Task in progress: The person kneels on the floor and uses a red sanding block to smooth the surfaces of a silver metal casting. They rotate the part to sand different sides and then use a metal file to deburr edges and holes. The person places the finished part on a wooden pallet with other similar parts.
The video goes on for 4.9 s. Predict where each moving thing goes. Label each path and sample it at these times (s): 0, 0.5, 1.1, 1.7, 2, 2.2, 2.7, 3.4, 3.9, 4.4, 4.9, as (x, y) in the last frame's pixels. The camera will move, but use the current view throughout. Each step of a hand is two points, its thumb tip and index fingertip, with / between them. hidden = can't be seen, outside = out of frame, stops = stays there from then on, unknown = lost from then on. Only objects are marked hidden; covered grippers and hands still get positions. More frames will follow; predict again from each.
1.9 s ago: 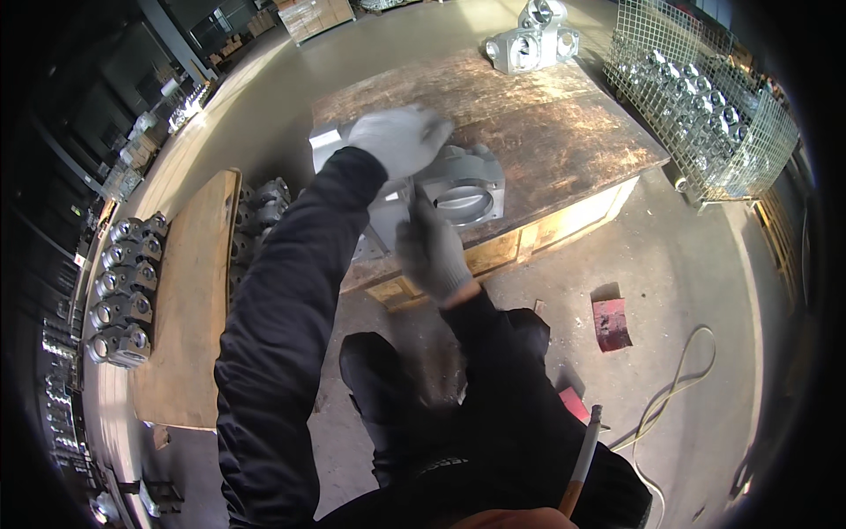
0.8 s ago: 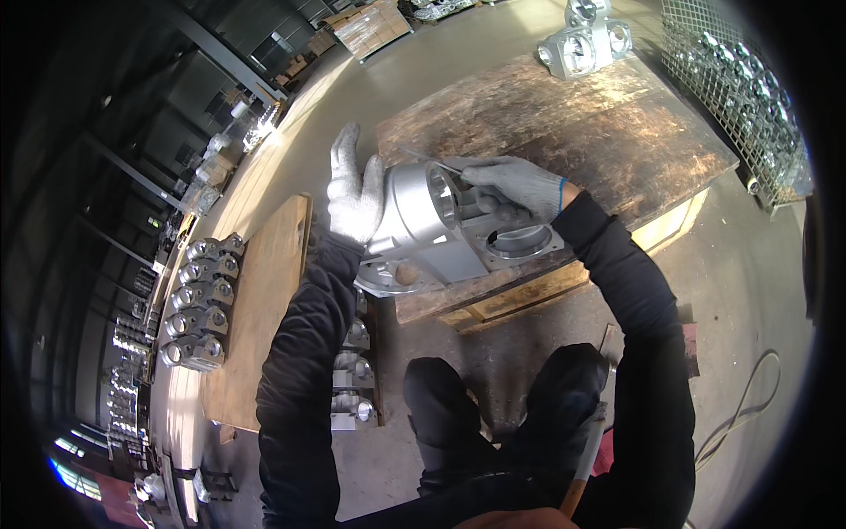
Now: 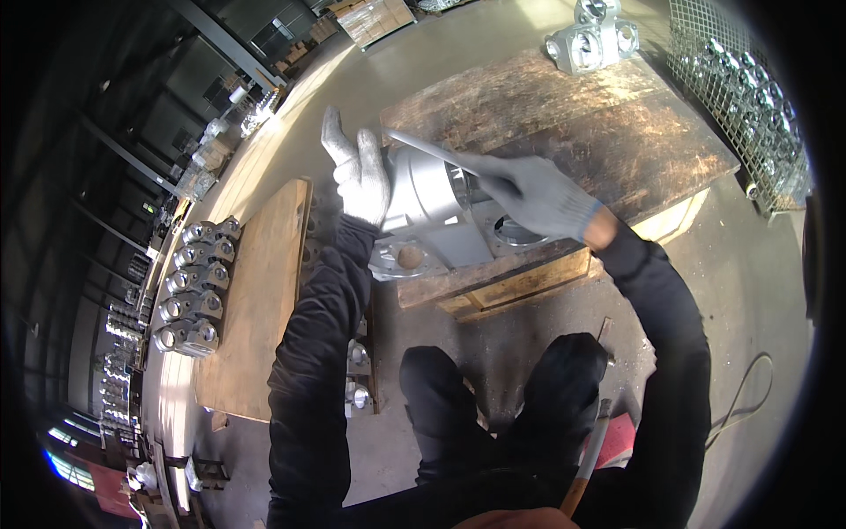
large silver metal casting: (439, 218) (444, 216) (438, 236) (428, 208) (452, 228) (438, 210) (446, 209) (448, 245) (474, 262) (467, 265) (457, 263)
metal hand file: (447, 155) (456, 177) (478, 216) (480, 213) (482, 211) (489, 206) (467, 138) (438, 227) (435, 308) (430, 326) (415, 328)
left hand: (366, 131)/(329, 109) (387, 129)/(345, 106) (471, 148)/(451, 143) (522, 148)/(493, 148) (450, 117)/(428, 99) (382, 170)/(378, 166) (395, 180)/(404, 173) (451, 318)/(451, 304) (484, 375)/(484, 356) (478, 370)/(478, 355) (467, 362)/(466, 348)
right hand: (481, 181)/(454, 153) (474, 229)/(469, 185) (466, 244)/(483, 214) (481, 235)/(470, 223) (494, 214)/(481, 212) (494, 199)/(493, 214) (497, 165)/(488, 142) (462, 239)/(449, 216) (450, 298)/(453, 297) (454, 321)/(447, 317) (469, 325)/(442, 323)

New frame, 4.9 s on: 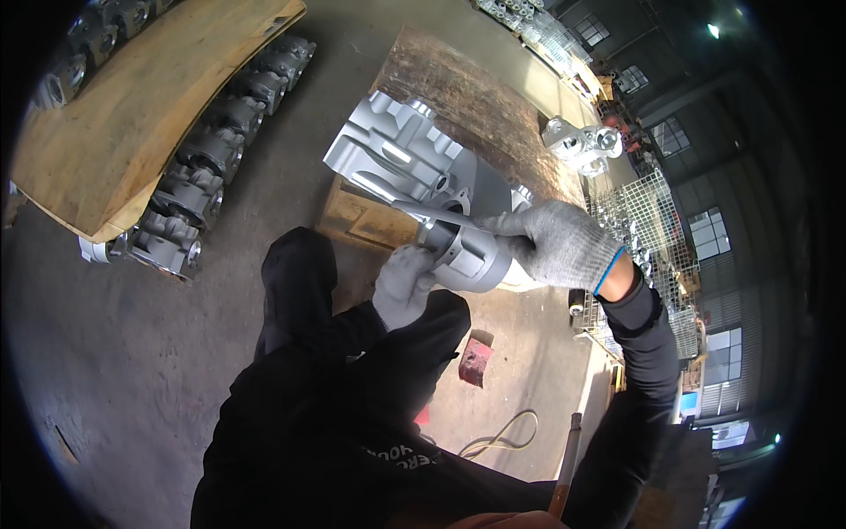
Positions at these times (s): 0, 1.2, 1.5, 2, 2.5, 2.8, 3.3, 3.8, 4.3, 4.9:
large silver metal casting: (434, 188) (430, 183) (436, 176) (442, 169) (447, 161) (448, 155) (447, 144) stops
metal hand file: (452, 218) (448, 214) (455, 203) (488, 188) (505, 149) (502, 143) (504, 107) (518, 101) (496, 91) (490, 100)
left hand: (434, 273)/(434, 261) (442, 258)/(443, 248) (448, 249)/(450, 232) (456, 232)/(457, 223) (468, 197)/(466, 192) (470, 188)/(470, 183) (488, 138)/(487, 141) (501, 110)/(496, 116) (488, 140)/(478, 126) (487, 141)/(477, 126)
right hand: (527, 248)/(495, 232) (528, 236)/(505, 222) (528, 228)/(503, 211) (537, 213)/(520, 199) (548, 195)/(529, 171) (548, 194)/(531, 168) (551, 149)/(529, 126) (540, 128)/(526, 114) (535, 122)/(525, 112) (537, 138)/(522, 124)

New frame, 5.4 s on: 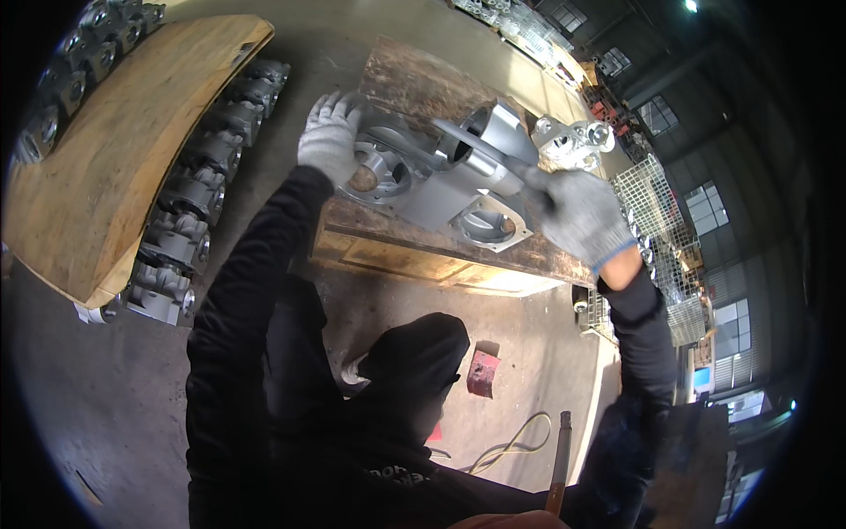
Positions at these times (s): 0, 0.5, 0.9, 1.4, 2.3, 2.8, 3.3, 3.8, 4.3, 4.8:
metal hand file: (489, 151) (475, 161) (502, 152) (504, 135) (504, 126) (502, 126) (498, 142) (491, 105) (512, 125) (484, 133)
left hand: (365, 145)/(362, 101) (345, 148)/(361, 112) (346, 149)/(360, 113) (475, 91)/(465, 56) (408, 108)/(391, 97) (373, 154)/(385, 127) (375, 151)/(387, 128) (419, 156)/(420, 122) (482, 147)/(477, 149) (483, 176)/(476, 180)
right hand: (526, 183)/(510, 170) (509, 191)/(488, 169) (529, 189)/(513, 162) (536, 164)/(521, 150) (555, 174)/(538, 151) (535, 152)/(517, 142) (534, 173)/(514, 153) (540, 156)/(519, 131) (541, 163)/(532, 148) (538, 190)/(520, 159)

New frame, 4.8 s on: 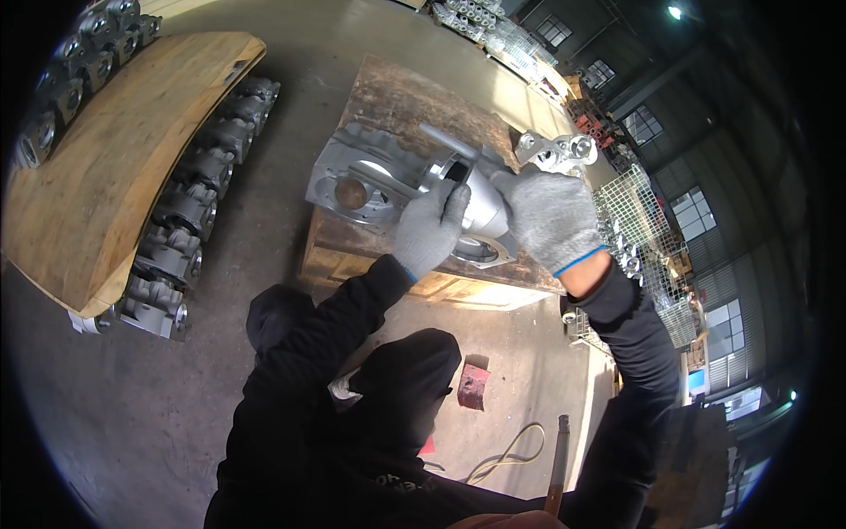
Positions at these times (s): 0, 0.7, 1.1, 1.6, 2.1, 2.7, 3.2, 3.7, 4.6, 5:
large silver metal casting: (416, 190) (415, 198) (412, 210) (407, 231) (409, 224) (410, 223) (411, 199) (427, 190) stops
metal hand file: (465, 151) (484, 185) (470, 232) (428, 279) (414, 262) (422, 205) (516, 138) (517, 249) (507, 157) (488, 131)
left hand: (465, 192)/(459, 196) (470, 207)/(467, 225) (459, 257)/(449, 273) (446, 305)/(446, 286) (451, 301)/(442, 297) (451, 290)/(441, 291) (467, 206)/(459, 211) (447, 116)/(445, 122) (346, 168)/(344, 126) (320, 172)/(337, 132)
right hand: (517, 203)/(499, 174) (526, 206)/(507, 193) (521, 251)/(499, 232) (498, 288)/(477, 273) (495, 287)/(464, 268) (493, 239)/(473, 218) (542, 198)/(537, 173) (513, 291)/(517, 271) (539, 204)/(529, 179) (536, 167)/(519, 150)

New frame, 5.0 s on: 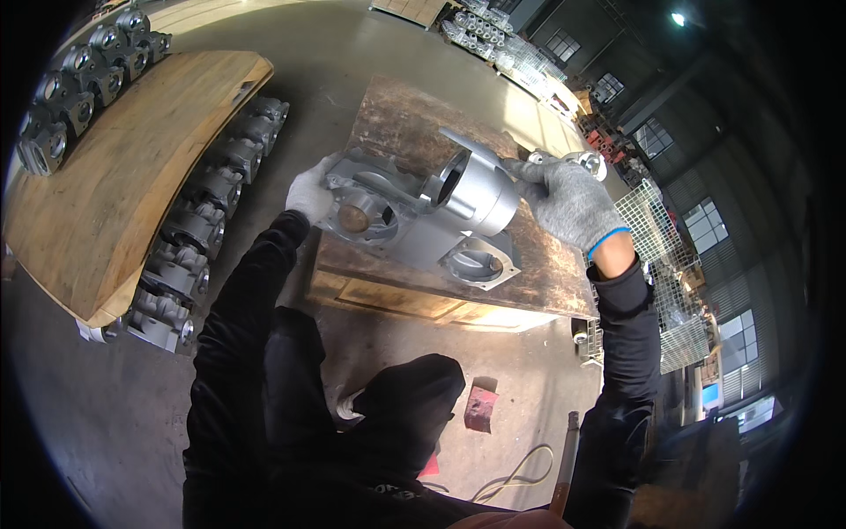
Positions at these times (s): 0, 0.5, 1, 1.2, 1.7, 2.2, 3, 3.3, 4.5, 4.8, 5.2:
large silver metal casting: (426, 214) (425, 215) (423, 214) (423, 216) (431, 219) (437, 231) (437, 233) stops
metal hand file: (486, 153) (493, 156) (480, 142) (463, 137) (503, 178) (507, 197) (487, 238) (483, 242) (461, 248) (454, 246) (452, 256)
left hand: (323, 195)/(340, 156) (328, 198)/(339, 156) (325, 196)/(338, 159) (331, 201)/(340, 158) (335, 221)/(335, 183) (494, 170)/(485, 135) (506, 180)/(496, 168) (500, 173)/(491, 163) (501, 175)/(490, 168) stops
right hand: (536, 189)/(519, 172) (526, 180)/(511, 164) (514, 159)/(506, 152) (511, 161)/(505, 153) (529, 202)/(513, 184) (536, 224)/(523, 212) (525, 269)/(508, 247) (520, 280)/(498, 250) (479, 293)/(467, 259) (469, 287)/(458, 257) (460, 286)/(450, 259)

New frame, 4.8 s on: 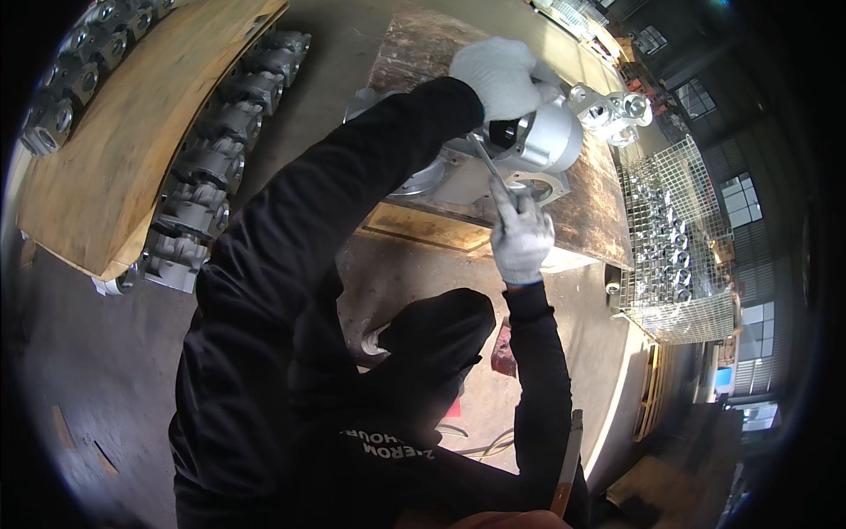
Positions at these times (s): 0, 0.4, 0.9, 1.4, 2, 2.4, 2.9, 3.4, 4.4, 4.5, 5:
metal hand file: (492, 169) (489, 182) (474, 162) (511, 179) (507, 168) (511, 162) (478, 203) (471, 184) (433, 171) (434, 161) (411, 154)
left hand: (550, 91)/(540, 86) (551, 92)/(540, 85) (551, 91)/(544, 87) (539, 84)/(537, 77) (419, 73)/(410, 53) (376, 161)/(352, 128) (364, 179)/(354, 151) (367, 178)/(357, 147) (381, 183)/(350, 148) (380, 184)/(353, 148) (382, 185)/(363, 148)
right hand: (507, 216)/(496, 182) (497, 215)/(487, 184) (478, 217)/(474, 178) (526, 243)/(518, 208) (523, 237)/(517, 201) (539, 225)/(528, 192) (472, 246)/(481, 219) (459, 234)/(470, 206) (433, 216)/(444, 182) (434, 212)/(446, 178) (410, 204)/(418, 166)

